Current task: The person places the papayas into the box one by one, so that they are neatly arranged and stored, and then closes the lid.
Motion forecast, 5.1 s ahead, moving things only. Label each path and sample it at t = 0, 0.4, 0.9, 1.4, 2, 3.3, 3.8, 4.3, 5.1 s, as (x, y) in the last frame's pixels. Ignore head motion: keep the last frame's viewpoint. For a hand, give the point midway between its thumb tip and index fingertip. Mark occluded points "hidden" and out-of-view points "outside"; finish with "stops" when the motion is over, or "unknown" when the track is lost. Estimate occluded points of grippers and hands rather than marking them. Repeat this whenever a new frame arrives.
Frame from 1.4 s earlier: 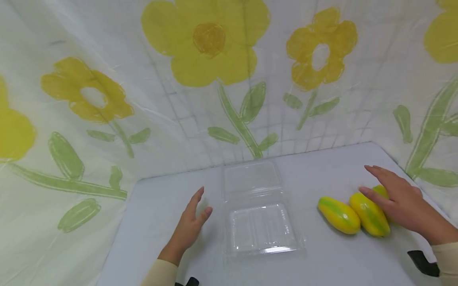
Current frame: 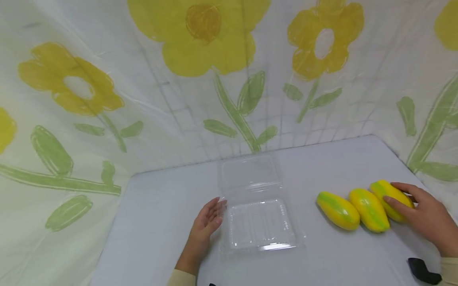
yellow-green papaya: (391, 199) (391, 199) (395, 196) (397, 189) (358, 189) (277, 210) (263, 205) (250, 204) (241, 207)
right hand: (388, 190) (386, 192) (392, 189) (392, 182) (349, 188) (271, 212) (257, 206) (244, 205) (235, 209)

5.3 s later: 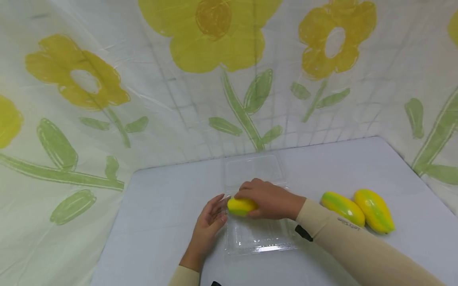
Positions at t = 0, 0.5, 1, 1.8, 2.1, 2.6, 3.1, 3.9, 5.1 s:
yellow-green papaya: (344, 209) (344, 209) (344, 209) (344, 209) (344, 209) (344, 209) (344, 209) (344, 209) (329, 219)
right hand: (239, 209) (240, 212) (239, 206) (247, 187) (257, 182) (274, 181) (296, 184) (321, 188) (313, 207)

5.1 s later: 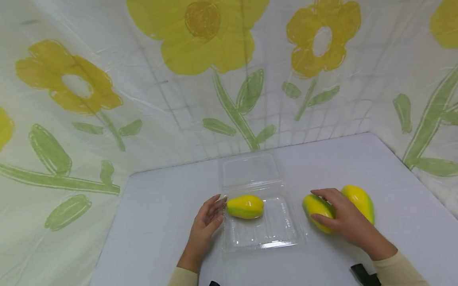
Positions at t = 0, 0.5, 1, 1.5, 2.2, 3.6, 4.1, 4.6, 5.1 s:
yellow-green papaya: (320, 213) (319, 214) (317, 213) (318, 210) (318, 202) (286, 210) (274, 217) (266, 220) (255, 224)
right hand: (308, 204) (307, 209) (306, 212) (309, 208) (312, 201) (281, 210) (270, 217) (262, 219) (251, 224)

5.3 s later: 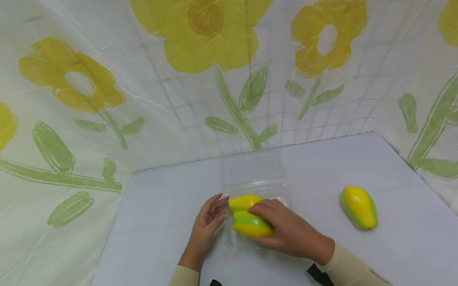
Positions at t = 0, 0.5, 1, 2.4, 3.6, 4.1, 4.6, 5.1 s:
right hand: (248, 226) (241, 229) (241, 229) (249, 233) (249, 224) (256, 213) (271, 203) (291, 194)

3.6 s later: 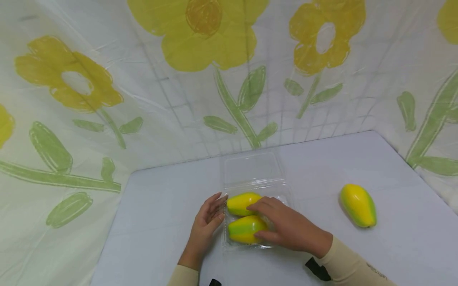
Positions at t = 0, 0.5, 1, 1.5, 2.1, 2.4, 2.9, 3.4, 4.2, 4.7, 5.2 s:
yellow-green papaya: (358, 205) (358, 205) (358, 205) (358, 205) (358, 205) (358, 205) (358, 205) (357, 205) (354, 205) (352, 203) (346, 202)
right hand: (249, 223) (255, 212) (270, 202) (290, 193) (318, 184) (330, 181) (344, 181) (345, 186) (340, 190) (337, 187) (331, 185)

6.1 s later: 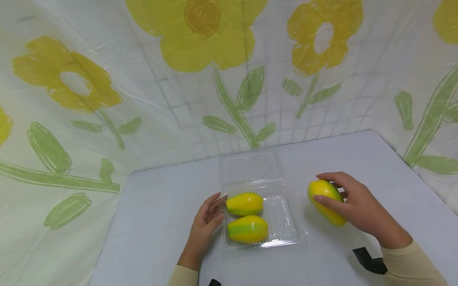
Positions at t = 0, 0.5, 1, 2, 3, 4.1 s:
yellow-green papaya: (328, 202) (313, 205) (297, 203) (281, 211) (281, 217) (281, 217)
left hand: (220, 204) (219, 204) (220, 204) (220, 204) (219, 204) (216, 190)
right hand: (313, 187) (299, 190) (287, 188) (270, 197) (274, 198) (287, 175)

